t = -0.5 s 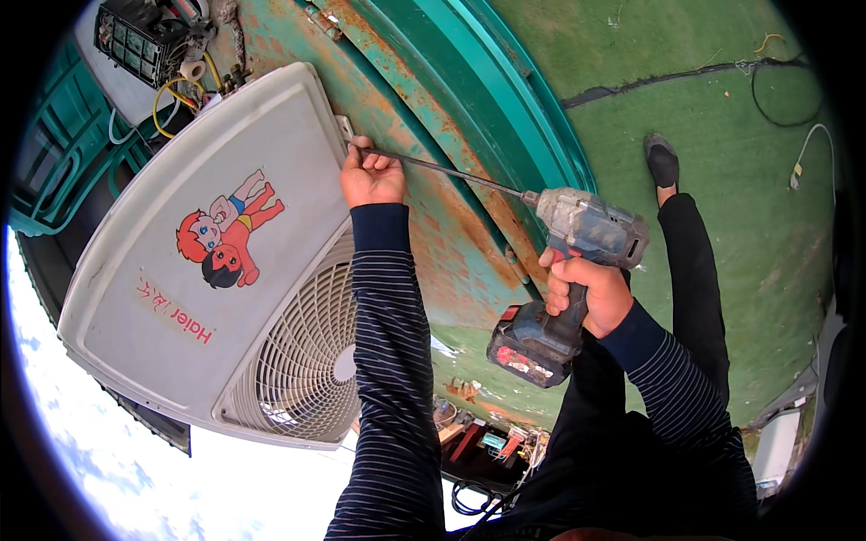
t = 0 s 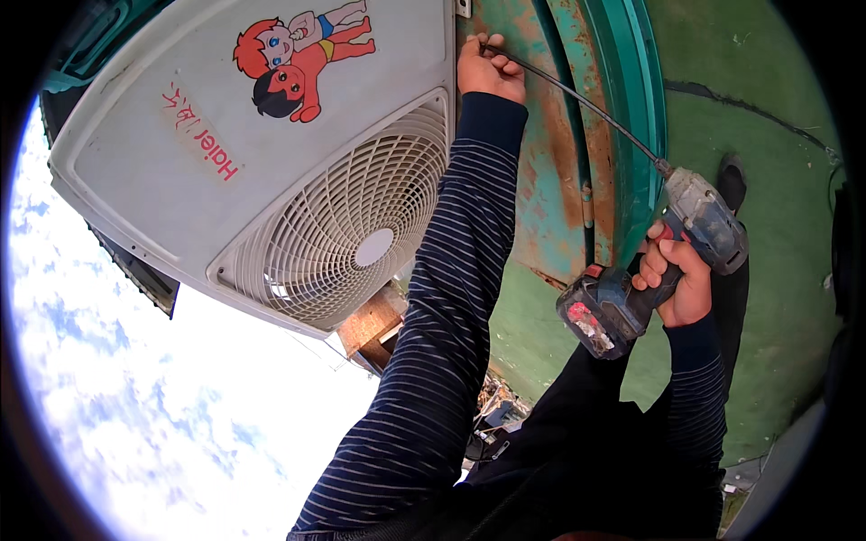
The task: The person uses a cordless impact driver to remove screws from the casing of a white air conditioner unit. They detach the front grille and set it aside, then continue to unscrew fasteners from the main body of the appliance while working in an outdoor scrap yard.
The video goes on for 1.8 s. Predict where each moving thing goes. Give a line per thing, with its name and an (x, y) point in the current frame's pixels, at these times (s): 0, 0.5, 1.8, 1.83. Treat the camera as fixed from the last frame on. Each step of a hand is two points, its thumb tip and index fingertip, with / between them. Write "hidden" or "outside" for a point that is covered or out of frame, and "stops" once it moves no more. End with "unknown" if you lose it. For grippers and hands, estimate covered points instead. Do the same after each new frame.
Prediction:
cordless impact driver with long bit: (683, 241) (673, 234) (661, 203) (661, 203)
left hand: (468, 38)/(479, 39) (460, 37)/(468, 39) (459, 26)/(466, 26) (460, 28)/(466, 29)
right hand: (670, 241)/(655, 231) (656, 237)/(640, 225) (643, 211)/(633, 208) (644, 210)/(633, 206)

